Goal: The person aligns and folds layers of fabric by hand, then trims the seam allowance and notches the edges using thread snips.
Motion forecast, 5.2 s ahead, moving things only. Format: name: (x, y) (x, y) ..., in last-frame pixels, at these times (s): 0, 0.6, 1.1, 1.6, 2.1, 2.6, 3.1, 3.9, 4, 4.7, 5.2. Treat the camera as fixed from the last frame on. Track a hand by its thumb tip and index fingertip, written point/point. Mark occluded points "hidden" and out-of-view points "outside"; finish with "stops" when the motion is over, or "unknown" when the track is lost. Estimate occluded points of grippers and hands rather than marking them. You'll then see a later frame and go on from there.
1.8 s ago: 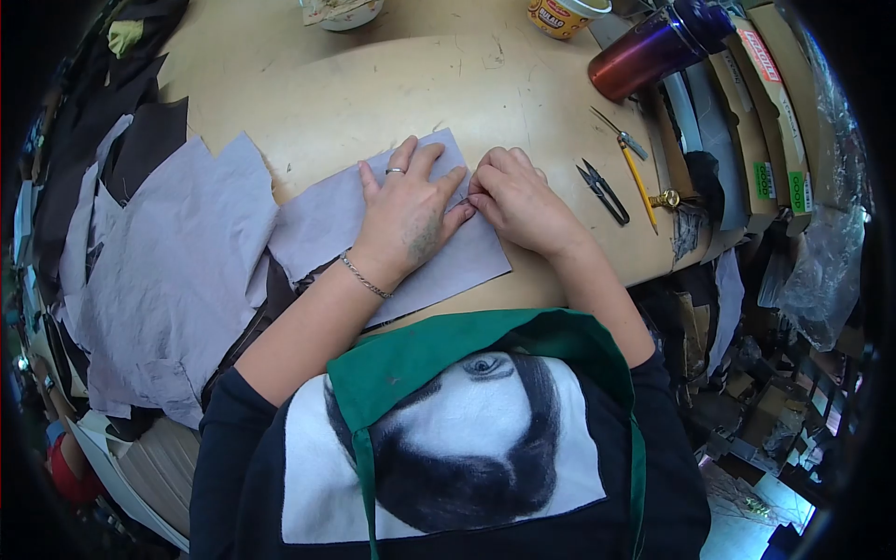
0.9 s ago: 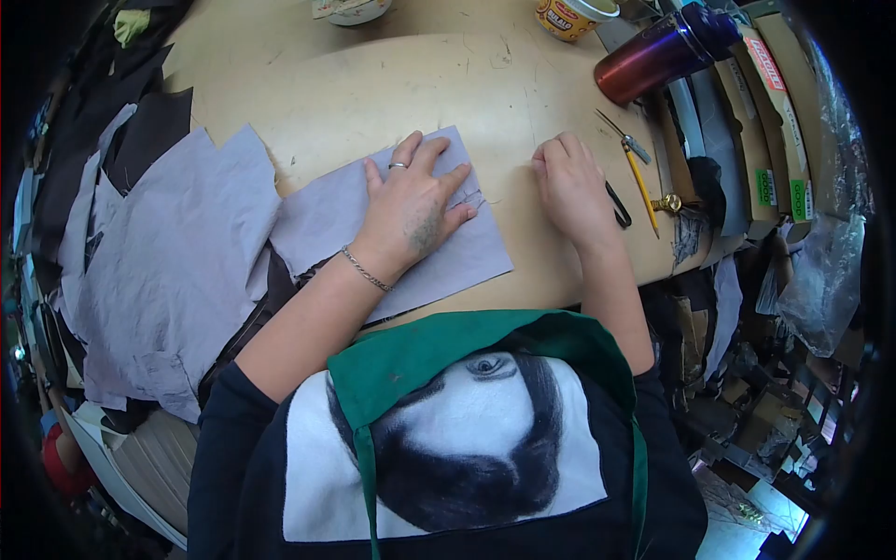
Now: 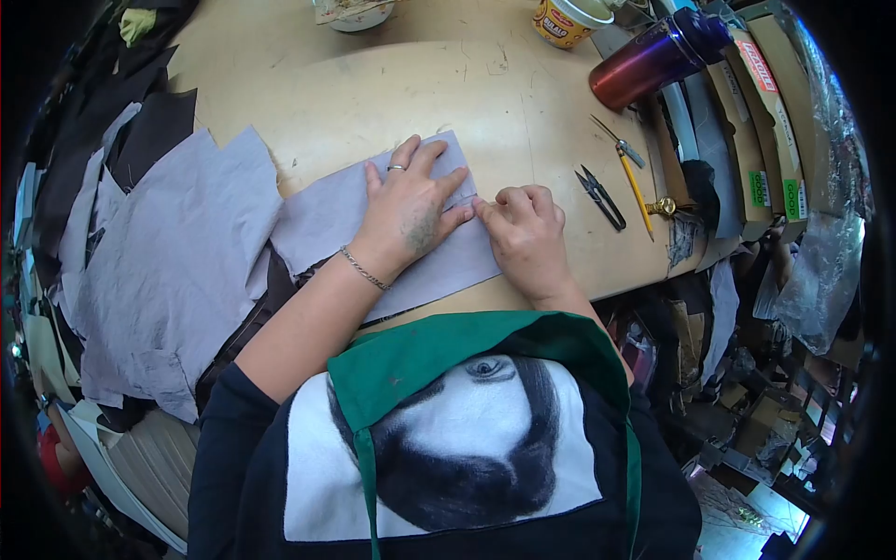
lavender and dark brown fabric garment: (249, 245) (250, 245) (250, 244) (242, 243) (247, 234) (242, 244) (217, 261) (220, 222) (228, 174) (242, 159) (252, 164)
black thread snips: (602, 199) (602, 199) (602, 199) (602, 199) (602, 199) (602, 199) (602, 199) (602, 199) (602, 199) (598, 192) (516, 182)
left hand: (461, 216)/(460, 175) (464, 219)/(459, 175) (461, 218)/(459, 175) (464, 220)/(459, 175) (465, 220)/(460, 174) (462, 229)/(454, 175) (327, 322)/(277, 259) (193, 296)/(192, 286) (183, 236)/(185, 223) (440, 298)/(457, 241) (466, 289)/(473, 227)
right hand: (488, 223)/(480, 205) (492, 223)/(483, 210) (488, 220)/(469, 206) (485, 222)/(470, 201) (492, 222)/(482, 210) (493, 222)/(485, 213) (490, 227)/(484, 211) (494, 236)/(492, 218) (488, 241)/(487, 223) (590, 197)/(609, 178) (526, 197)/(515, 163)

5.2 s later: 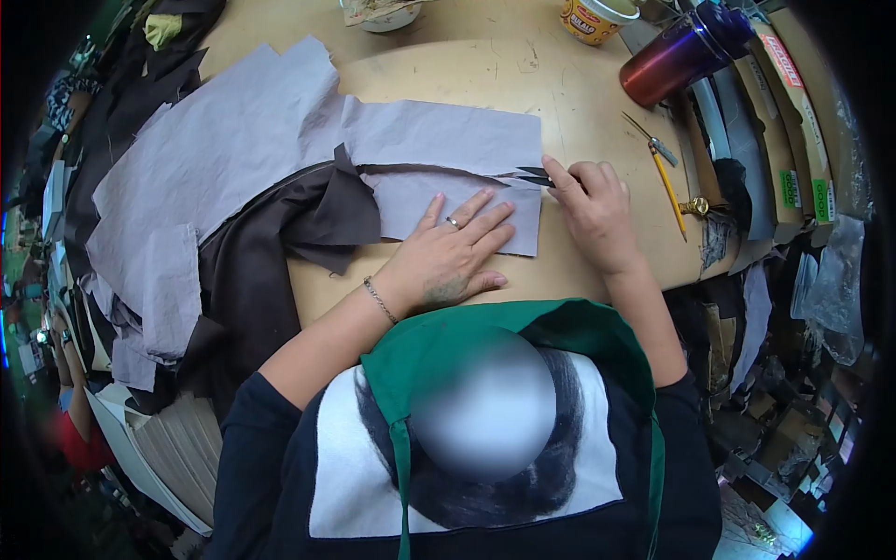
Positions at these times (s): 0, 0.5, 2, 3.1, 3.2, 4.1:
black thread snips: (549, 179) (511, 177) (476, 151) (501, 165) (501, 169) (478, 162)
right hand: (559, 195)/(548, 161) (528, 197)/(508, 161) (489, 166)/(470, 136) (516, 184)/(492, 151) (518, 188)/(495, 155) (494, 181)/(474, 148)

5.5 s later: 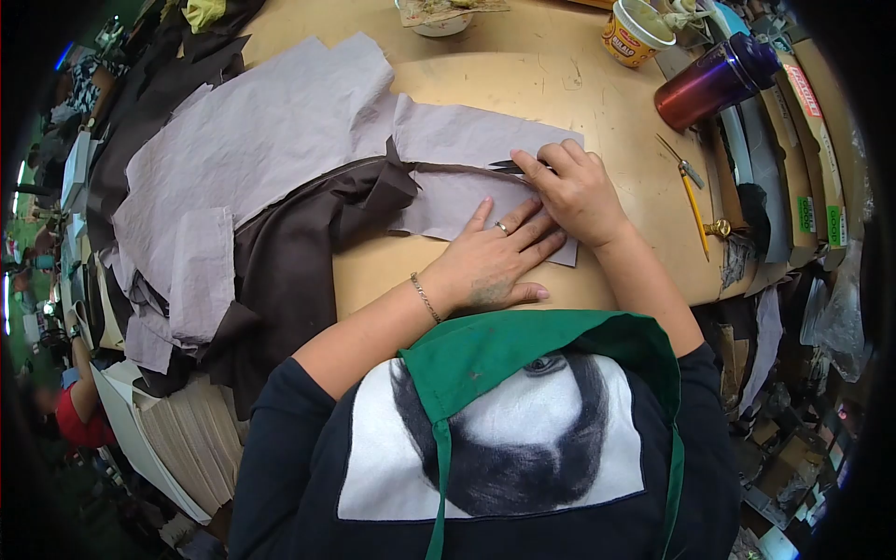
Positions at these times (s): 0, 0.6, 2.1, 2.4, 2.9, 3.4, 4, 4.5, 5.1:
black thread snips: (521, 168) (469, 158) (446, 124) (505, 138) (537, 178) (541, 181) (478, 170) (469, 166) (451, 157)
left hand: (544, 296)/(556, 236) (544, 297)/(557, 236) (539, 305)/(559, 243) (515, 271)/(520, 208) (516, 289)/(512, 221) stops
right hand: (539, 184)/(516, 153) (487, 169)/(465, 145) (455, 138)/(443, 111) (521, 153)/(505, 128) (556, 195)/(535, 166) (560, 198)/(541, 168) (497, 187)/(476, 159) (481, 178)/(466, 152) (468, 170)/(448, 149)

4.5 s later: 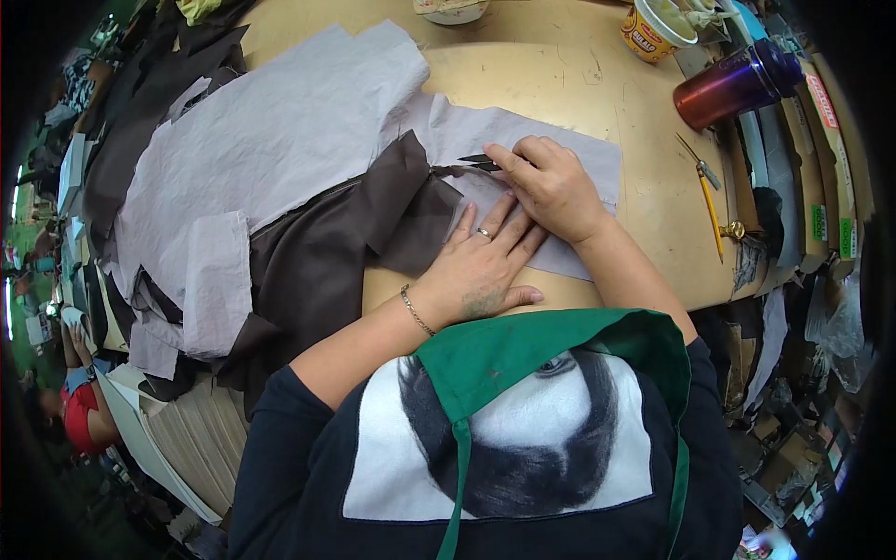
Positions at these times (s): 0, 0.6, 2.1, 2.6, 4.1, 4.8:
black thread snips: (491, 164) (473, 154) (471, 159) (474, 160) (464, 153) (483, 146)
right hand: (504, 177)/(489, 149) (490, 168)/(470, 146) (493, 174)/(472, 146) (496, 180)/(474, 147) (475, 169)/(463, 138) (494, 163)/(484, 134)

